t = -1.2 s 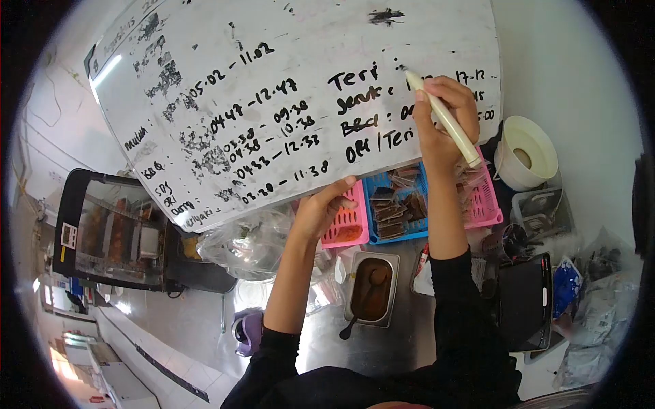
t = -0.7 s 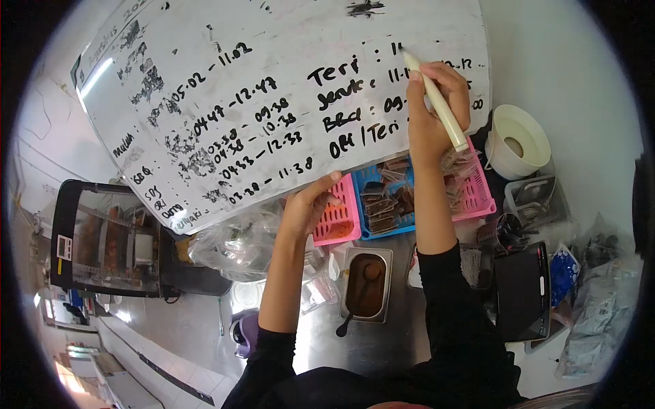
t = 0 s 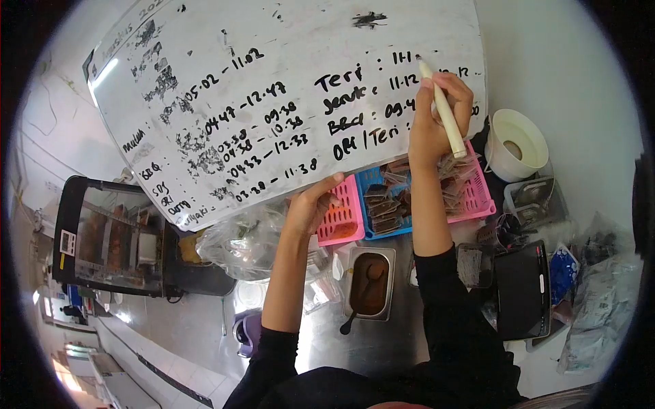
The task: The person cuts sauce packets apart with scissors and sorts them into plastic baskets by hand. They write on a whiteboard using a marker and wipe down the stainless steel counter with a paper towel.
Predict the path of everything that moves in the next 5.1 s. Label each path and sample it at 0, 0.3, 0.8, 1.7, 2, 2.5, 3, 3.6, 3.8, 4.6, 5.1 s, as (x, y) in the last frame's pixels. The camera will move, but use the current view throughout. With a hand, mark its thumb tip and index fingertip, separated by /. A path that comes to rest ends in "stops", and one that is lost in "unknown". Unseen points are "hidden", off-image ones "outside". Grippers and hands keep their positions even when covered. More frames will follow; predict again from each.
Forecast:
cream marker pen: (443, 108) (438, 105) (456, 129) (435, 357) (418, 364) (471, 346) (493, 305) (533, 166) (509, 91) (503, 82) (512, 86)
whiteboard with handwritten times: (281, 72) (282, 71) (278, 76) (265, 89) (269, 101) (288, 90) (301, 80) (313, 59) (329, 49) stops
left hand: (336, 171)/(333, 190) (335, 171)/(331, 188) (332, 173)/(332, 186) (326, 170)/(332, 166) (322, 178)/(327, 172) (323, 175)/(330, 169) (326, 173)/(331, 167) (322, 180)/(328, 177) (326, 184)/(331, 182) (323, 185)/(320, 176) (327, 186)/(320, 175)
right hand: (424, 82)/(436, 79) (422, 80)/(433, 77) (450, 100)/(458, 100) (432, 350)/(422, 350) (415, 358)/(404, 357) (484, 338)/(472, 312) (499, 291)/(496, 293) (553, 156)/(521, 154) (497, 83)/(497, 79) (481, 71)/(489, 71) (493, 72)/(501, 73)

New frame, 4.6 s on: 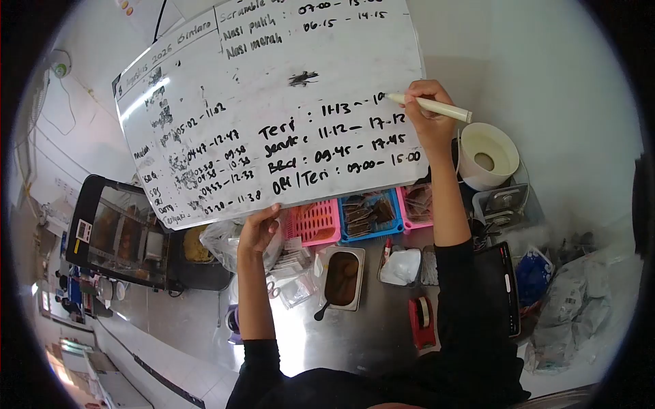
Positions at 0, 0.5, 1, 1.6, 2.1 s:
cream marker pen: (430, 105) (440, 108) (449, 114) (462, 305) (432, 362)
left hand: (272, 205)/(274, 197) (275, 206)/(274, 196) (275, 205)/(274, 194) (294, 224)/(308, 229) (383, 349)/(378, 336)
right hand: (405, 97)/(413, 96) (417, 97)/(426, 96) (427, 100)/(436, 100) (511, 302)/(467, 302) (482, 342)/(443, 361)

